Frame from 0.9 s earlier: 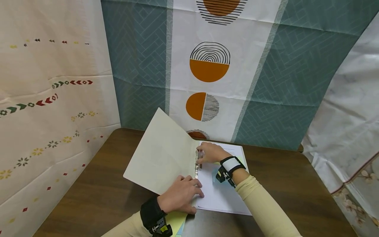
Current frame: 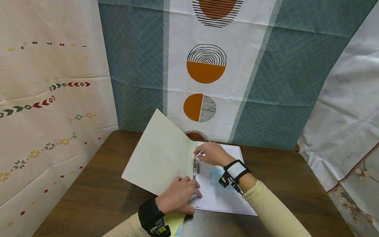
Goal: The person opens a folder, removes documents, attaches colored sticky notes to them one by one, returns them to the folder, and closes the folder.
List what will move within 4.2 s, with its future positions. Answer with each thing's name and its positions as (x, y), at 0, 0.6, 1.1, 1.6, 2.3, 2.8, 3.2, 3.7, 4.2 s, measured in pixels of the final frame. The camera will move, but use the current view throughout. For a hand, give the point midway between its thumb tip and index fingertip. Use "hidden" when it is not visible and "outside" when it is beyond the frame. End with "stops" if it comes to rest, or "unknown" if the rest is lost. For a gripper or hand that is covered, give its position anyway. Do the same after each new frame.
right hand: (194, 157) (191, 167) (192, 171) (193, 176) (194, 179) (194, 181) (193, 180) (195, 177) (217, 173)

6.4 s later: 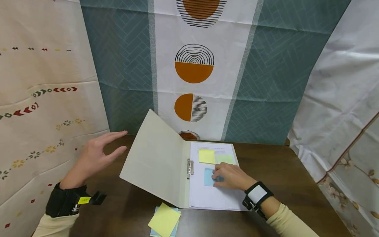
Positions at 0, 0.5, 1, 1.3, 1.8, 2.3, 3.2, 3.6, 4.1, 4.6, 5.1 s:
cream folder with metal clip: (182, 166) (184, 166) (187, 166) (187, 166) (188, 166) (187, 166) (189, 168) (188, 169) stops
left hand: (125, 141) (133, 146) (142, 143) (142, 143) (142, 143) (143, 143) (151, 141) (155, 142) (160, 146) (169, 153) (174, 158)
right hand: (212, 184) (212, 184) (212, 183) (221, 166) (235, 169) (234, 170) (231, 170) (226, 170) (221, 170) (218, 171) (215, 171)

